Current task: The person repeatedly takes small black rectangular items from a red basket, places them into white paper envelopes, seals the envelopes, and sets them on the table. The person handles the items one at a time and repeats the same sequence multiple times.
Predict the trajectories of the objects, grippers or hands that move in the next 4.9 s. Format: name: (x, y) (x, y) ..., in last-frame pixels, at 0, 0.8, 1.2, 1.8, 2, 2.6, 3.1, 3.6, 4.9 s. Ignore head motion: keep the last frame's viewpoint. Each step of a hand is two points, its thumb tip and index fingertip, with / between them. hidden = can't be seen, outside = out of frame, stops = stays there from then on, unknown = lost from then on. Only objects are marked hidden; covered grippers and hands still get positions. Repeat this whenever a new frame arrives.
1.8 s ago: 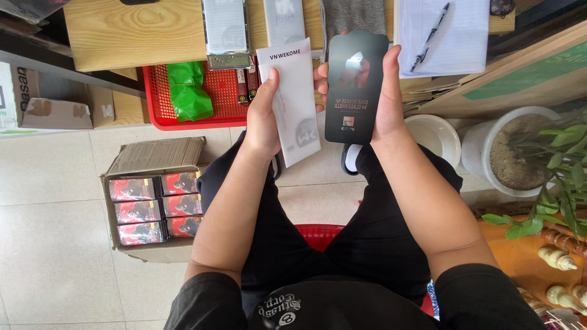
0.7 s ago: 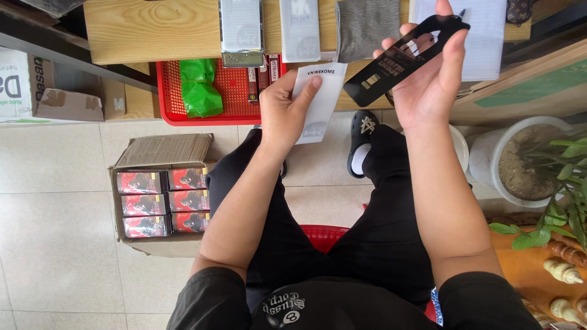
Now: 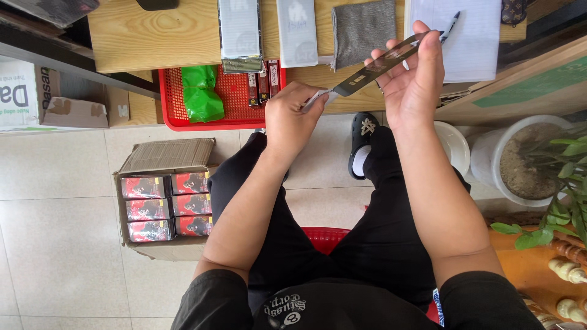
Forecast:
white paper sleeve: (316, 99) (322, 105) (322, 97) (318, 106) (319, 107) (323, 106) (331, 136) (331, 138) (341, 154)
black glass screen protector: (382, 63) (377, 67) (376, 67) (368, 71) (364, 75) (361, 73) (358, 65) (358, 67) (379, 86)
left hand: (325, 101)/(327, 98) (328, 100)/(328, 96) (324, 99)/(325, 94) (327, 104)/(329, 99) (331, 105)/(332, 98) (337, 105)/(333, 104) (339, 101)/(345, 107) (334, 95)/(331, 117) (362, 126)/(356, 134)
right hand: (434, 40)/(415, 31) (432, 40)/(410, 37) (429, 40)/(412, 37) (403, 48)/(412, 35) (397, 48)/(415, 35) (383, 61)/(404, 28) (407, 62)/(390, 23) (394, 52)/(381, 33) (438, 24)/(387, 25)

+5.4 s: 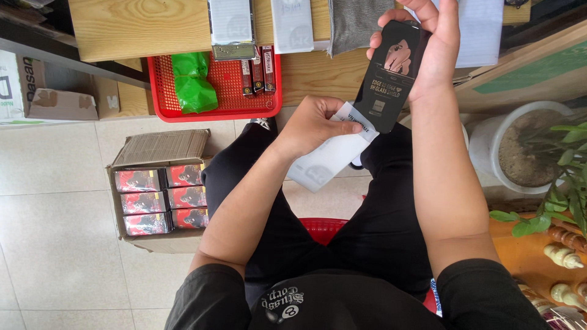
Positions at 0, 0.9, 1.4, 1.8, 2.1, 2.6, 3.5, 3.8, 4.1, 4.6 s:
white paper sleeve: (332, 148) (342, 142) (332, 127) (318, 118) (312, 115) (319, 111) (315, 106) (295, 97) (300, 92) (296, 96)
black glass screen protector: (391, 77) (377, 74) (334, 78) hidden hidden hidden hidden hidden hidden hidden
left hand: (363, 133)/(365, 124) (364, 122)/(364, 121) (340, 94)/(339, 96) (327, 85)/(323, 92) (325, 84)/(324, 78) (327, 87)/(322, 90) (320, 77)/(318, 79) (279, 52)/(278, 58) (298, 66)/(282, 47) (288, 60)/(279, 60)
right hand: outside/(399, 5) (435, 11)/(381, 15) (377, 42)/(325, 67) (343, 76)/(323, 77) (334, 88)/(334, 81) (344, 76)/(344, 61) (318, 102)/(320, 89) (301, 131)/(292, 123) (304, 126)/(297, 122) (303, 140)/(295, 131)

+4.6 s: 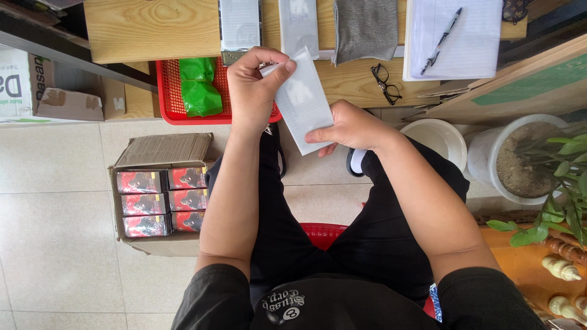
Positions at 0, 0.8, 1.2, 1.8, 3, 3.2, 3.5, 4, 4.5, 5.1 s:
white paper sleeve: (302, 101) (306, 100) (307, 86) (321, 70) (338, 95) (321, 76) (292, 73) (313, 41) (240, 8) (242, 7)
left hand: (295, 67)/(287, 66) (301, 74)/(291, 68) (303, 69)/(297, 69) (303, 72)/(306, 87) (331, 89)/(317, 110) (312, 70)/(308, 89) (275, 44)/(273, 62) (301, 66)/(285, 33) (228, 27)/(232, 13) (241, 29)/(232, 20)
right hand: (307, 144)/(299, 135) (309, 137)/(301, 128) (310, 126)/(305, 121) (305, 101)/(306, 120) (372, 48)/(374, 67) (351, 63)/(344, 78) (307, 112)/(319, 128) (316, 95)/(318, 97) stops

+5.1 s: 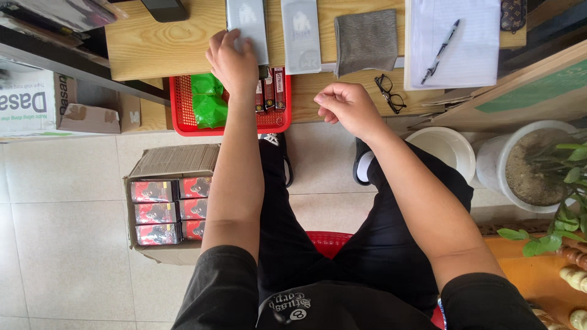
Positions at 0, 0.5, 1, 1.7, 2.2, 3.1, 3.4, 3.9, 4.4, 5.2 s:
white paper sleeve: (301, 36) (301, 36) (301, 36) (307, 37) (340, 57) (317, 91) (289, 92) (271, 90) (368, 132) (356, 148)
black glass screen protector: hidden hidden hidden hidden hidden hidden (308, 46) (302, 31) (377, 78) (380, 84)
left hand: (247, 45)/(239, 37) (262, 46)/(235, 31) (298, 57)/(282, 55) (307, 75)/(309, 84) (280, 65)/(316, 62) (295, 77)/(353, 82) (279, 82)/(340, 82) (271, 67)/(337, 75) (336, 102)/(390, 112) (339, 104)/(394, 110)
right hand: (318, 102)/(318, 108) (318, 102)/(316, 108) (330, 88)/(328, 95) (334, 83)/(333, 85) (334, 89)/(325, 108) (325, 131)/(318, 128) (312, 119)/(305, 116) (356, 83)/(339, 87) (411, 85)/(380, 47) (434, 41)/(403, 20)

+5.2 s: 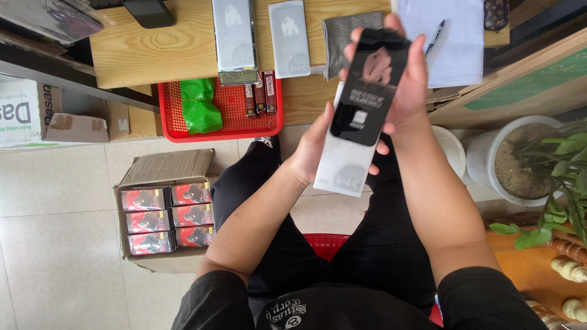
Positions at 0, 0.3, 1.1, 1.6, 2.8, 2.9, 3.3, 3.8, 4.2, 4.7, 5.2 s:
white paper sleeve: (347, 156) (331, 177) (311, 113) (277, 100) (314, 96) (315, 95) (306, 105) (281, 98) (308, 112) (275, 90) (285, 98)
black glass screen protector: (370, 87) (335, 119) (319, 115) (288, 99) (321, 127) (324, 127) (309, 110) (289, 102) (314, 120) (281, 96) (290, 104)
left hand: (330, 108)/(385, 113) (312, 99)/(366, 104) (294, 87)/(338, 90) (256, 74)/(286, 62) (312, 96)/(345, 93) (316, 97)/(350, 100) (285, 82)/(324, 76) (256, 73)/(306, 71) (298, 85)/(329, 89) (246, 68)/(292, 63) (260, 72)/(298, 69)
right hand: (421, 43)/(390, 24) (371, 75)/(344, 61) (341, 120)/(327, 71) (299, 176)/(274, 140) (330, 136)/(314, 88) (336, 130)/(321, 83) (313, 152)/(296, 108) (313, 165)/(295, 119) (319, 148)/(303, 101) (294, 191)/(262, 156) (304, 176)/(276, 142)

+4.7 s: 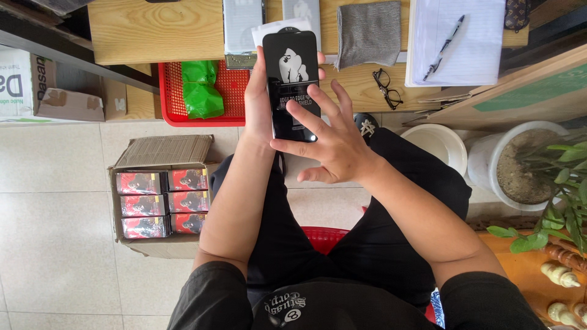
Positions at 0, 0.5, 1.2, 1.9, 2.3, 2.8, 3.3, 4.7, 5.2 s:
white paper sleeve: (288, 78) (298, 87) (304, 89) (279, 74) (276, 73) (303, 91) (328, 112) (273, 94) (266, 88)
black glass screen protector: (294, 84) (302, 93) (308, 97) (279, 80) (277, 80) (306, 96) (336, 119) (268, 70) (278, 73)
left hand: (260, 52)/(308, 49) (274, 57)/(313, 56) (278, 60)/(323, 59) (244, 51)/(290, 44) (241, 52)/(290, 47) (272, 59)/(332, 67) (313, 80)/(367, 98) (218, 57)/(240, 33) (234, 51)/(246, 28)
right hand: (302, 185)/(270, 147) (314, 170)/(286, 133) (346, 133)/(339, 76) (326, 176)/(296, 136) (333, 172)/(303, 135) (352, 142)/(329, 96) (380, 116)/(365, 63) (325, 144)/(318, 94) (319, 164)/(299, 121)

